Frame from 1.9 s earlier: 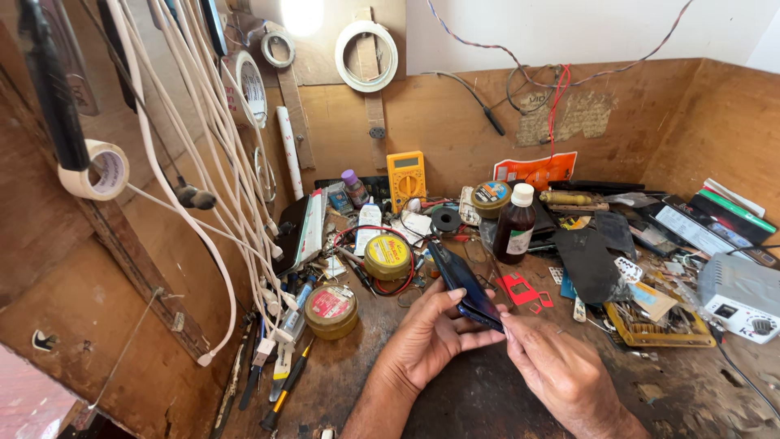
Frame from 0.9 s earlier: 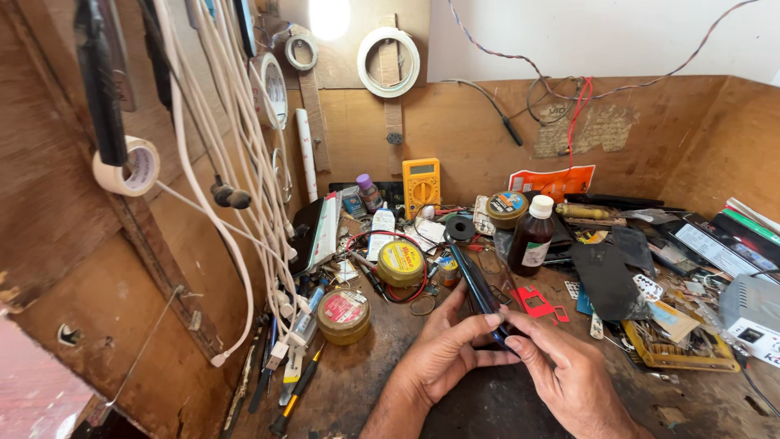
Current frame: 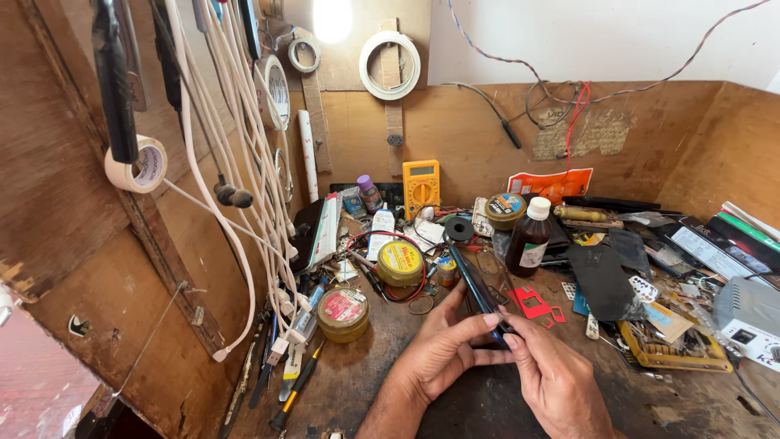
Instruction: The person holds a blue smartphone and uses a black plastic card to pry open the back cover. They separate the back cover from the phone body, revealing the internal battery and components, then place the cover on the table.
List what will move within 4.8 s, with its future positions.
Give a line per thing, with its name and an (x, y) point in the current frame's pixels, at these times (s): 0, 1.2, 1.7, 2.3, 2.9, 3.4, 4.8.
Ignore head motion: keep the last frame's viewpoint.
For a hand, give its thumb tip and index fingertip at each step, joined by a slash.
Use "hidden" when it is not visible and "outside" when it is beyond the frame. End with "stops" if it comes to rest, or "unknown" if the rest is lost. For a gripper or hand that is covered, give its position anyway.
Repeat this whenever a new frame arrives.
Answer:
blue Vivo smartphone: (478, 293) (470, 293) (472, 296) (472, 292) (471, 296) (463, 298) (466, 308)
left hand: (493, 318)/(488, 277) (464, 301)/(473, 281) (464, 300)/(477, 285) (465, 304)/(475, 278) (481, 324)/(472, 273) (419, 274)/(478, 272) (424, 277)/(476, 271)
right hand: (510, 338)/(512, 314) (525, 350)/(524, 327) (518, 351)/(518, 325) (532, 338)/(531, 317) (517, 347)/(515, 329) (516, 349)/(511, 333) (516, 344)/(517, 328)

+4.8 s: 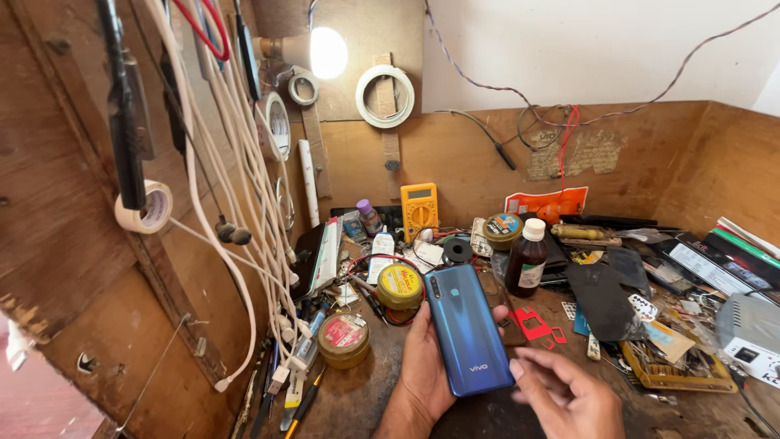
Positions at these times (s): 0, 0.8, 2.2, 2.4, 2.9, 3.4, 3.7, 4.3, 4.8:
blue Vivo smartphone: (467, 329) (473, 333) (479, 324) (481, 325) (483, 323) (475, 321) (473, 319) (478, 323) (479, 324)
left hand: (424, 300)/(476, 292) (444, 304)/(472, 303) (493, 341)/(460, 294) (495, 344)/(462, 292) (497, 351)/(458, 293) (489, 349)/(464, 291) (488, 349)/(464, 293) (492, 351)/(462, 294) (494, 354)/(461, 294)
right hand: (518, 365)/(519, 348) (501, 387)/(499, 370) (520, 377)/(516, 335) (522, 374)/(518, 332) (523, 373)/(523, 331) (504, 379)/(510, 344) (503, 376)/(505, 334) (511, 374)/(508, 345) (515, 374)/(512, 348)

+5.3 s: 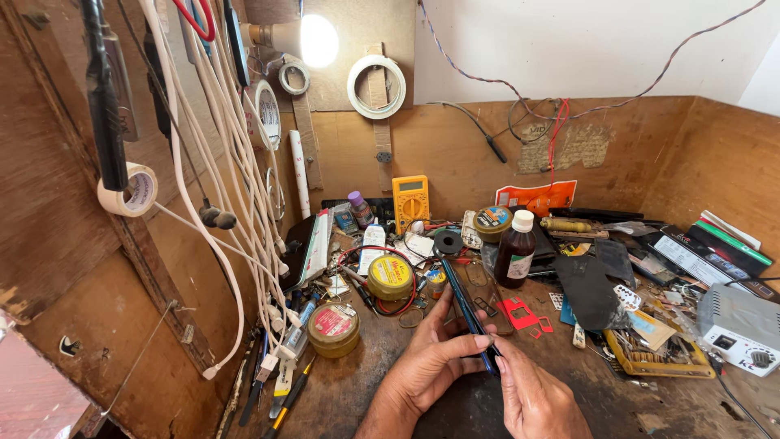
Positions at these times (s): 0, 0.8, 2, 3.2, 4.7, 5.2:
blue Vivo smartphone: (469, 317) (469, 316) (470, 317) (464, 313) (457, 308) (454, 311)
left hand: (482, 343)/(452, 285) (483, 332)/(453, 285) (470, 319)/(459, 287) (460, 308)/(462, 288) (444, 306)/(453, 284) (446, 310)/(455, 283)
right hand: (503, 363)/(500, 337) (503, 362)/(499, 335) (525, 354)/(517, 332) (511, 372)/(509, 350) (517, 370)/(509, 359) (508, 366)/(498, 354)

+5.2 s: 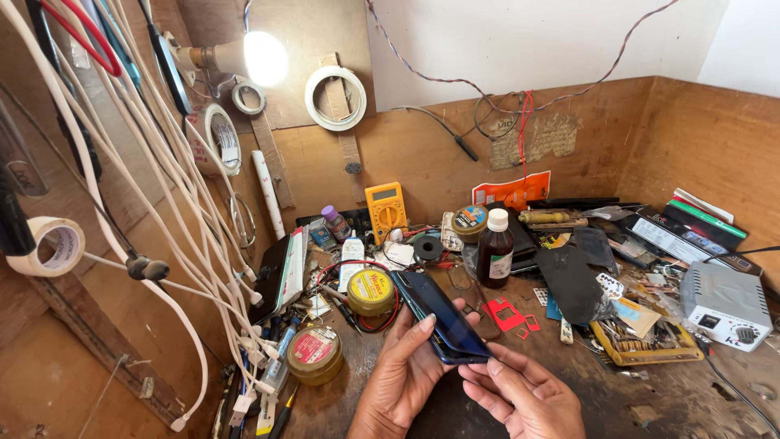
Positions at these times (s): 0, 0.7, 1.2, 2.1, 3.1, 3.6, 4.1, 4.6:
blue Vivo smartphone: (440, 317) (427, 326) (437, 331) (439, 332) (444, 334) (448, 338) (453, 345) (456, 350)
left hand: (429, 319)/(437, 289) (377, 304)/(440, 289) (389, 300)/(465, 306) (393, 300)/(466, 311) (402, 301)/(468, 313) (413, 304)/(476, 319) (419, 305)/(484, 323) (423, 305)/(486, 323)
right hand: (501, 366)/(490, 354) (485, 367)/(477, 362) (489, 369)/(481, 370) (483, 368)/(479, 369) (480, 337)/(486, 320) (479, 320)/(472, 277) (487, 296)/(477, 286) (494, 295)/(483, 287)

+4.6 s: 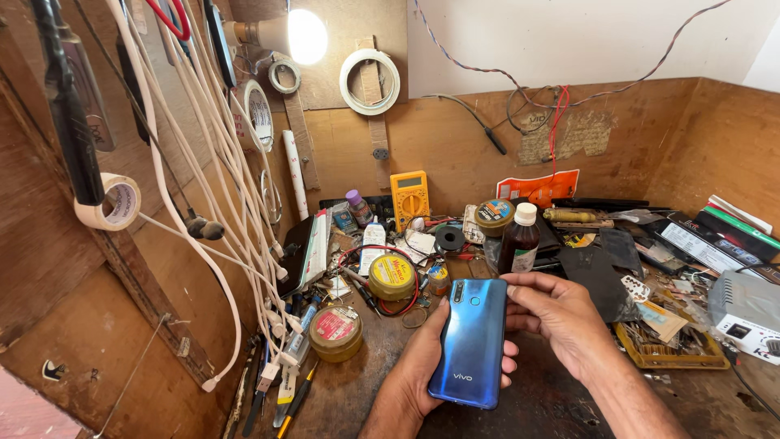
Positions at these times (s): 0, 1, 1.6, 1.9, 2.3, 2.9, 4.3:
blue Vivo smartphone: (472, 341) (471, 338) (476, 362) (471, 361) (441, 365) (456, 358) (472, 348)
black plastic card: (595, 280) (595, 280) (595, 280) (595, 280) (595, 280) (595, 280) (561, 282)
left hand: (441, 294)/(504, 317) (427, 301)/(464, 301) (451, 305)/(426, 299) (443, 328)/(418, 299) (408, 332)/(399, 315) (430, 311)/(420, 296) (497, 348)/(423, 272)
right hand: (514, 290)/(503, 282) (467, 359)/(499, 316) (465, 364)/(510, 321) (466, 374)/(503, 321) (487, 354)/(483, 324) (534, 328)/(539, 317) (543, 321)/(543, 316)

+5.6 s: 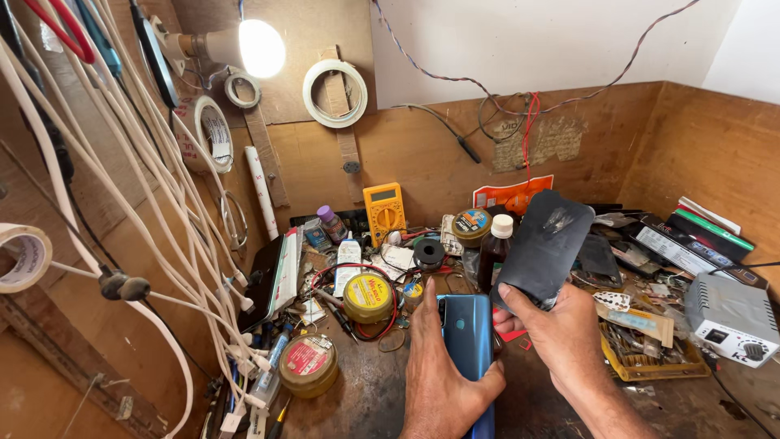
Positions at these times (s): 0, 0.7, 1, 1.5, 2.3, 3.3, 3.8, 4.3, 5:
blue Vivo smartphone: (467, 363) (468, 366) (464, 367) (459, 367) (459, 380) (459, 382) (461, 388) stops
black plastic card: (544, 250) (542, 267) (535, 283) (529, 291) (540, 318) (542, 322) (539, 321) (546, 321) (551, 331)
left hand: (494, 365)/(421, 281) (495, 369)/(424, 280) (493, 366)/(420, 282) (461, 331)/(425, 289) (445, 340)/(418, 295) (447, 335)/(417, 295) (466, 333)/(449, 313) stops
right hand: (505, 289)/(503, 292) (501, 310)/(502, 314) (496, 326)/(499, 331) (493, 332)/(495, 337) (497, 357)/(498, 363) (494, 360)/(499, 368) (496, 362)/(502, 375) (498, 365)/(503, 377) (501, 369)/(505, 378)

